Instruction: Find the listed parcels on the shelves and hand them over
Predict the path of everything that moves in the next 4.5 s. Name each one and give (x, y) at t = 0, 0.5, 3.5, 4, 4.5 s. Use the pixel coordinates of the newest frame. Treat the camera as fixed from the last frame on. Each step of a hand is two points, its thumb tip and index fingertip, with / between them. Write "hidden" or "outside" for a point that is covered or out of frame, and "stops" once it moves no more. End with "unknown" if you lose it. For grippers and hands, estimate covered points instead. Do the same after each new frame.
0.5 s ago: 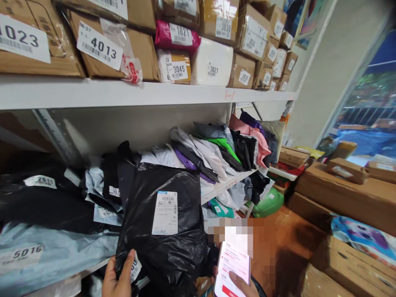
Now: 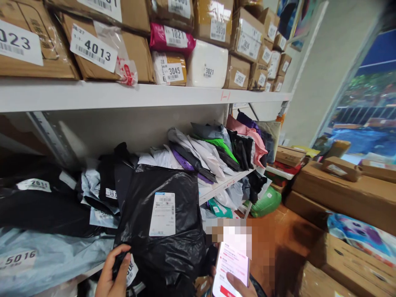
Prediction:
smartphone: hidden (270, 264) (283, 274) (390, 292) (258, 250)
black mailer bag with blue-and-white label: (161, 226) (162, 228) (161, 217) (169, 231) (170, 253)
black mailer bag with white label and number sticker: hidden (232, 216) (219, 256) (287, 252) (195, 205)
left hand: (131, 252)/(127, 247) (131, 255)/(135, 251) (123, 252)/(141, 249) (129, 248)/(144, 245) (127, 250)/(143, 243)

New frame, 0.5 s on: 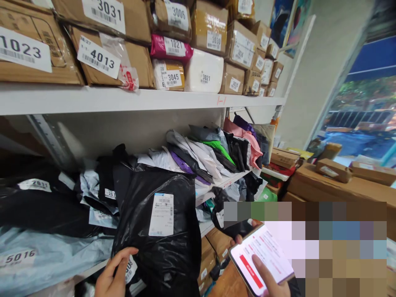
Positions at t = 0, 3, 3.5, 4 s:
smartphone: (262, 259) (273, 268) (365, 279) (249, 244)
black mailer bag with blue-and-white label: (160, 228) (159, 217) (167, 230) (168, 252)
black mailer bag with white label and number sticker: (228, 214) (214, 253) (278, 247) (192, 203)
left hand: (129, 253)/(133, 250) (121, 251)/(139, 248) (127, 247)/(142, 244) (125, 249)/(141, 243)
right hand: (244, 252)/(250, 238) (269, 272)/(268, 264) (322, 279)/(371, 264) (234, 244)/(250, 211)

